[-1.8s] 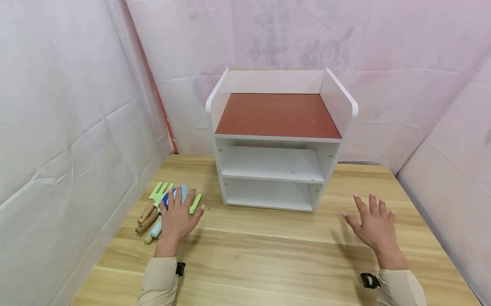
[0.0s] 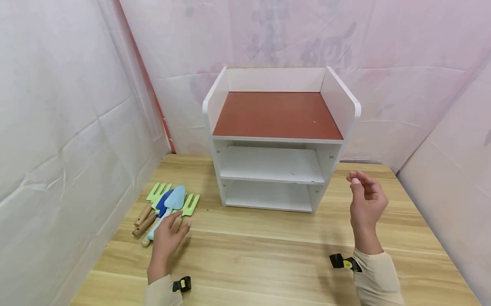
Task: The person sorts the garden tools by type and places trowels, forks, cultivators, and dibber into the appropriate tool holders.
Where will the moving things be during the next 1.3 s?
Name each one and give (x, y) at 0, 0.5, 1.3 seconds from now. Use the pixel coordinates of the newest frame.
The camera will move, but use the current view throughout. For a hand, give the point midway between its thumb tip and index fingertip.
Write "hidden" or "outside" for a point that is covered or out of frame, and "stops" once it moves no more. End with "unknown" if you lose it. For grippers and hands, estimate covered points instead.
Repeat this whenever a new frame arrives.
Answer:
left hand: (187, 220) (181, 224) (177, 229)
right hand: (363, 176) (368, 161) (357, 136)

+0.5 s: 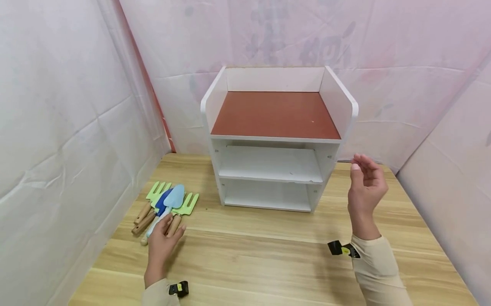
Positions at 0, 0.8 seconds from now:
right hand: (365, 161) (354, 135)

